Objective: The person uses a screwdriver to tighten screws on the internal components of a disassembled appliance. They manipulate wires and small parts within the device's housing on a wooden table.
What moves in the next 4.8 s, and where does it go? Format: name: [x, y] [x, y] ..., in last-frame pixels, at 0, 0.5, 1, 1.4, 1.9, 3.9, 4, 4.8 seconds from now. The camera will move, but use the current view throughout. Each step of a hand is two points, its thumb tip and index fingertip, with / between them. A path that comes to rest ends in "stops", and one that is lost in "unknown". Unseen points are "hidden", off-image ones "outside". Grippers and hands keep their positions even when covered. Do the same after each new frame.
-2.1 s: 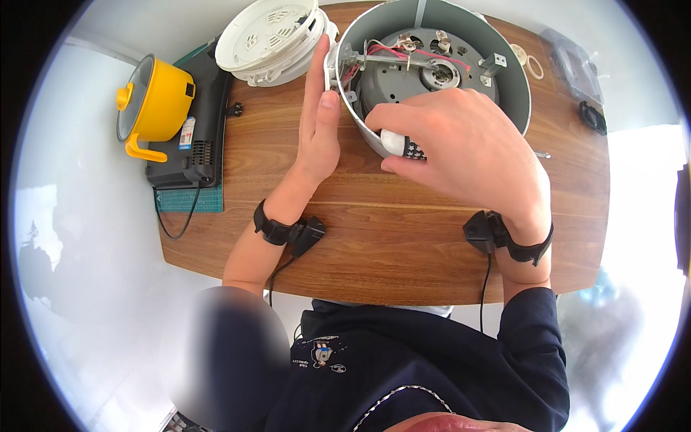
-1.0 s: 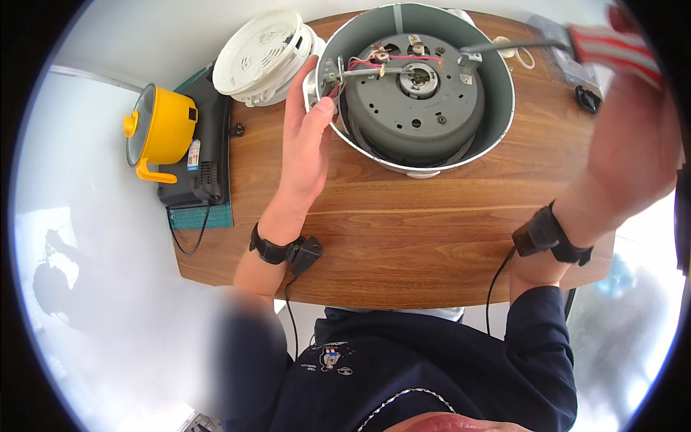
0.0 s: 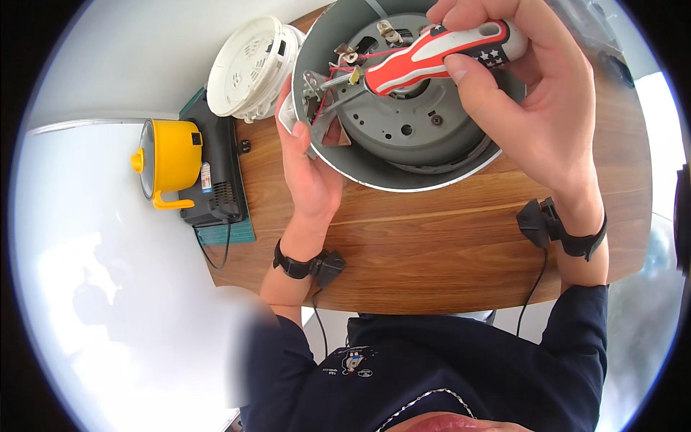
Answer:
stars-and-stripes screwdriver: [416, 65] [407, 68] [399, 70] [397, 73] [401, 71] [405, 88] [406, 91] [407, 105]
right hand: [459, 63]/[465, 21] [440, 69]/[451, 25] [435, 71]/[443, 21] [439, 74]/[446, 24] [453, 58]/[445, 16] [450, 87]/[440, 52] [454, 87]/[443, 50] [429, 98]/[432, 26]

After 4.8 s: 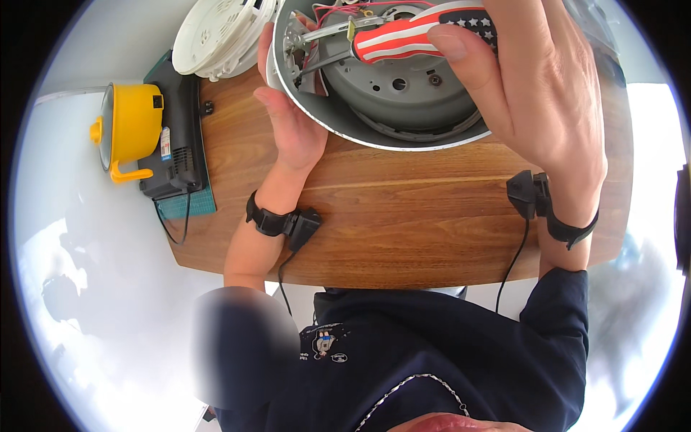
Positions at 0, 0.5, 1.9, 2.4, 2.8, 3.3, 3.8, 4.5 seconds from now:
stars-and-stripes screwdriver: [399, 39] [399, 52] [400, 50] [396, 47] [389, 49] [385, 41] stops
right hand: [426, 36]/outside [439, 65]/[436, 1] [423, 66]/[451, 3] [442, 43]/outside [426, 44]/outside outside [435, 35]/outside [443, 42]/outside

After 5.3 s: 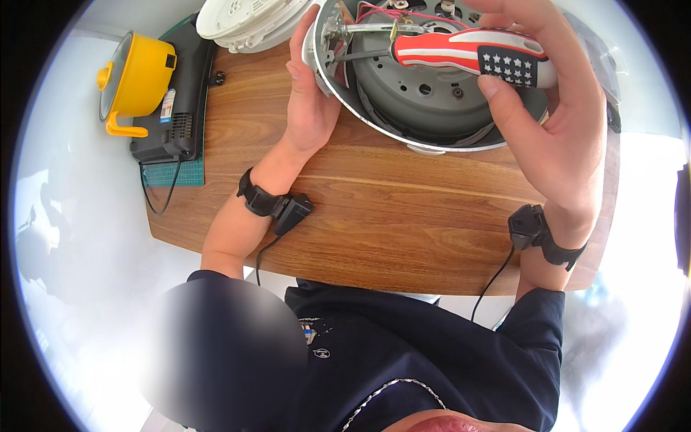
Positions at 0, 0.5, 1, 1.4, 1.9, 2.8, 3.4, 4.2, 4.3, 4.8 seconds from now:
white rice cooker housing with grey interior: [428, 67] [431, 57] [430, 53] [434, 49] [434, 47] [440, 49] [442, 52] [440, 50] [442, 49] [442, 55]
stars-and-stripes screwdriver: [441, 49] [478, 23] outside [494, 21] [456, 66] [489, 71] [481, 80] outside outside [454, 18]
left hand: [288, 53]/[320, 0] [290, 63]/[317, 8] [303, 64]/[322, 12] [306, 63]/[327, 14] [313, 68]/[325, 16] [323, 81]/[321, 14] [329, 88]/[317, 14] [332, 89]/[327, 15] stops
right hand: [495, 75]/[482, 0] [537, 56]/outside [607, 39]/outside [551, 46]/[537, 20] [495, 71]/[502, 60] [538, 77]/[544, 69] [540, 77]/[538, 67] [498, 25]/outside [493, 30]/outside [459, 61]/[466, 21]

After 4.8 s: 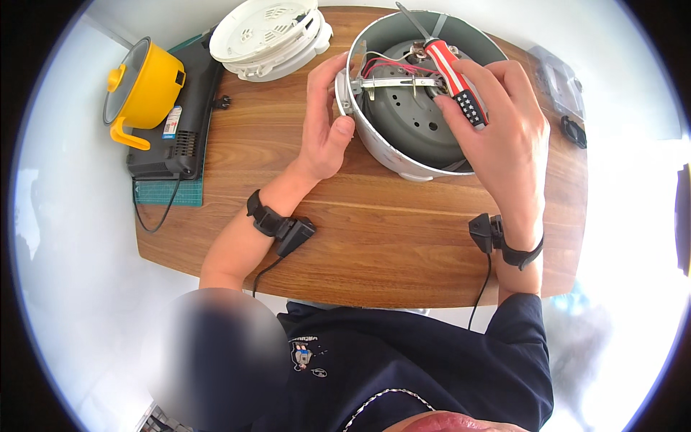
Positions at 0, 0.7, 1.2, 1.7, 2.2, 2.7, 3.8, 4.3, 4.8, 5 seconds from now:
white rice cooker housing with grey interior: [434, 95] [426, 90] [423, 88] [419, 86] [428, 86] stops
stars-and-stripes screwdriver: [444, 63] [437, 46] [445, 46] [436, 36] [432, 36] [448, 66] [448, 66] [448, 66] [445, 64] [447, 60]
small metal screw: hidden hidden hidden hidden hidden [552, 78] [501, 104] [516, 105] hidden hidden
left hand: [347, 120]/[339, 56] [352, 111]/[349, 55] [362, 104]/[355, 55] [367, 103]/[355, 54] [363, 103]/[356, 55] [352, 107]/[348, 53] [335, 108]/[333, 54] [339, 108]/[337, 54] [337, 110]/[334, 55] [341, 112]/[331, 54]
right hand: [449, 100]/[457, 67] [411, 112]/[408, 106] [391, 102]/[391, 102] [388, 100]/[389, 99] [394, 103]/[392, 100] [548, 85]/[551, 80] [508, 107]/[507, 107] [528, 76]/[527, 73] [455, 115]/[465, 67] [463, 107]/[472, 64]

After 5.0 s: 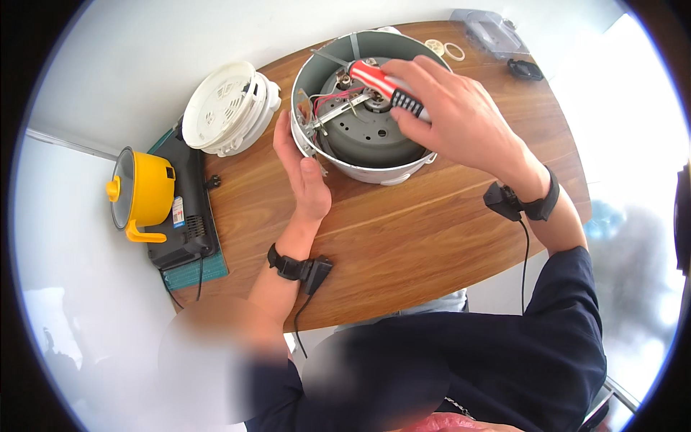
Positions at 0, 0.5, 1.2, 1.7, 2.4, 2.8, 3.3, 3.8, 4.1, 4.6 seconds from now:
stars-and-stripes screwdriver: [371, 78] [399, 86] [385, 92] [381, 88] [383, 87] [382, 89] [374, 86] [364, 84] stops
left hand: [306, 161]/[282, 113] [322, 167]/[266, 116] [329, 172]/[263, 120] [333, 177]/[260, 118] [297, 149]/[275, 108] [297, 143]/[275, 106] [292, 139]/[275, 100] [284, 129]/[278, 101] [283, 124]/[280, 99] [275, 120]/[283, 95]
right hand: [402, 111]/[392, 70] [437, 74]/[431, 59] [408, 78]/[408, 70] [406, 70]/[404, 66] [406, 74]/[404, 67] [407, 73]/[405, 66] [398, 64]/[396, 63] [388, 84]/[381, 60] [394, 83]/[378, 55] [385, 69]/[381, 48]

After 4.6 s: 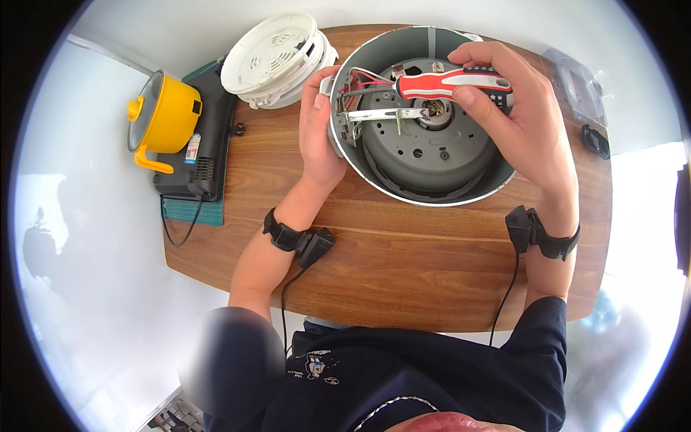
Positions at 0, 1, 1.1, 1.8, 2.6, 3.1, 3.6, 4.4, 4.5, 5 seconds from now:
left hand: [319, 92]/[337, 67] [323, 85]/[350, 63] [323, 85]/[350, 63] [326, 82]/[359, 57] [325, 82]/[357, 59] [325, 81]/[353, 58] [326, 82]/[355, 66] [329, 83]/[355, 66] [331, 82]/[354, 64] [325, 81]/[346, 65]
right hand: [457, 84]/[461, 58] [465, 66]/[468, 68] [467, 66]/[469, 68] [469, 93]/[474, 73] [462, 106]/[454, 62] [466, 69]/[470, 66] [463, 97]/[474, 79] [442, 87]/[467, 76] [446, 86]/[467, 74] [452, 95]/[460, 72]

